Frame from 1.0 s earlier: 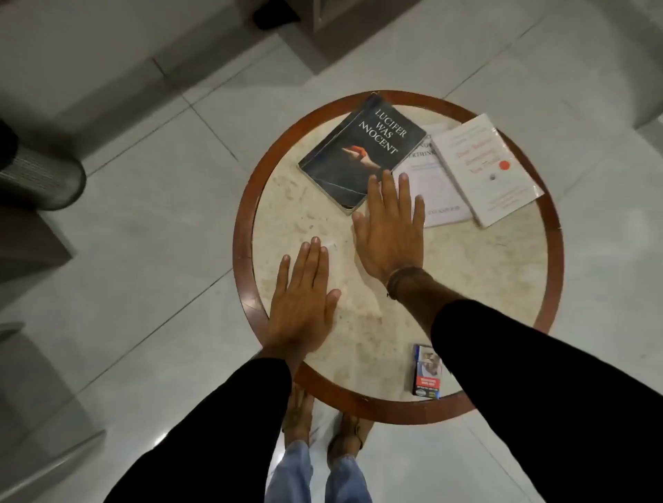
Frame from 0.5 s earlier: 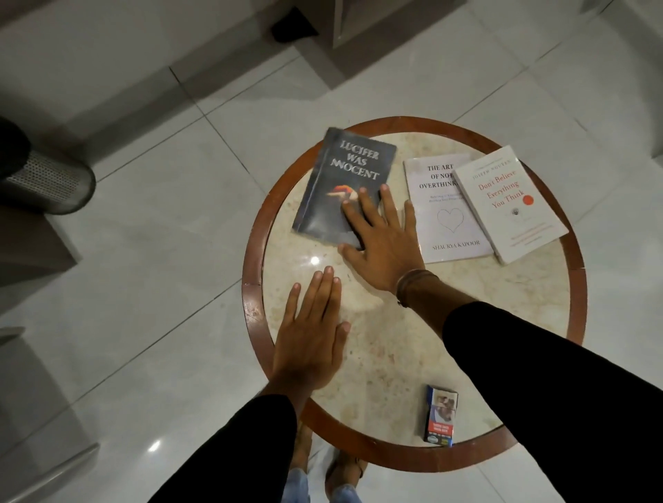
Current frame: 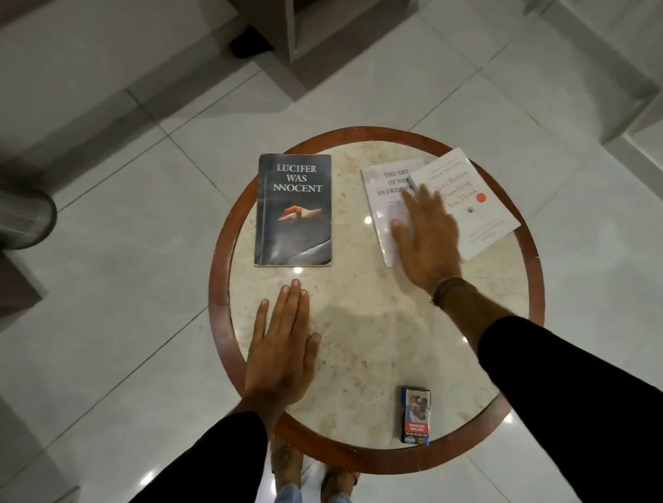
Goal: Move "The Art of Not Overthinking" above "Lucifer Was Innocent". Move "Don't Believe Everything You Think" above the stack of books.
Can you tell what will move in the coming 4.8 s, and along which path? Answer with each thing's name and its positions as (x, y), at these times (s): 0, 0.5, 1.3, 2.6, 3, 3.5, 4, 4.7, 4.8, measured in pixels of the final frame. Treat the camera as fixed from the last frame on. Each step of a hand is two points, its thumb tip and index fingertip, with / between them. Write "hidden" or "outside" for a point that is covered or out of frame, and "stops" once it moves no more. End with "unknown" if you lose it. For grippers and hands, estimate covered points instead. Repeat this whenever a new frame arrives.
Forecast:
pale lilac book "The Art of Not Overthinking": (397, 208) (397, 208) (407, 211) (295, 207) (295, 207) (295, 207) hidden hidden hidden
white book "Don't Believe Everything You Think": (465, 202) (499, 227) (498, 223) (498, 226) (484, 229) (445, 228) (299, 203) (294, 208) (294, 208)
left hand: (317, 332)/(302, 292) (319, 331)/(302, 292) (318, 330)/(303, 292) (314, 330)/(301, 292) (313, 330)/(299, 291) (315, 329)/(301, 291) (316, 330)/(303, 291) (278, 262)/(252, 240) (267, 216)/(234, 208)
right hand: (396, 220)/(410, 194) (466, 253)/(487, 235) (393, 231)/(434, 221) (457, 232)/(486, 223) (471, 258)/(502, 250) (463, 251)/(465, 239) (326, 227)/(328, 211) (315, 208)/(339, 209) (312, 207)/(337, 205)

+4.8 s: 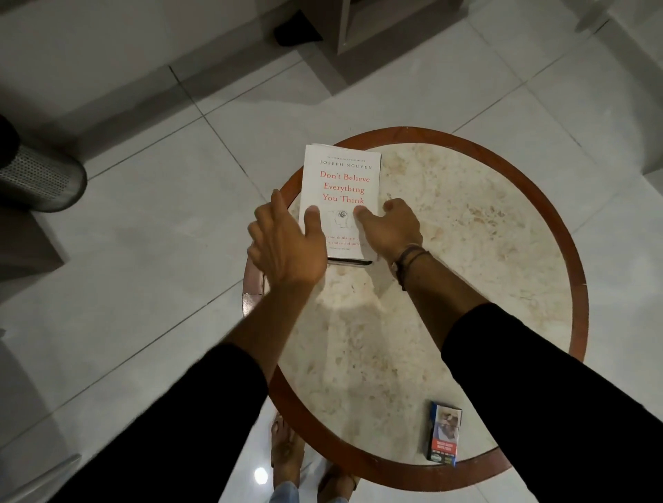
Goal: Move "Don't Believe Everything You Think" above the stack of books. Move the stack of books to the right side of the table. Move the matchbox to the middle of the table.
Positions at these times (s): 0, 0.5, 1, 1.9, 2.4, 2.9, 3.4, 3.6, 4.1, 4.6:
black book "Lucifer Was Innocent": hidden (354, 202) (346, 206) (519, 288) (519, 294) stops
white book "Don't Believe Everything You Think": (341, 203) (356, 207) (346, 243) (523, 298) stops
small blue and red matchbox: (443, 434) (443, 434) (443, 434) (443, 434) (443, 434) (443, 434) (443, 434) (446, 431) (375, 299) (344, 244)
left hand: (315, 208)/(280, 196) (328, 222)/(306, 198) (314, 258)/(295, 226) (488, 307)/(481, 281) (494, 309)/(485, 287) (444, 322)/(425, 289) (304, 311)/(294, 272) stops
right hand: (359, 204)/(382, 205) (370, 224)/(388, 207) (366, 259)/(376, 223) (541, 316)/(544, 310) (537, 318)/(541, 317) (557, 372)/(572, 371) (419, 453)/(458, 441) (417, 447)/(455, 438) (355, 313)/(381, 295) (322, 254)/(352, 239)

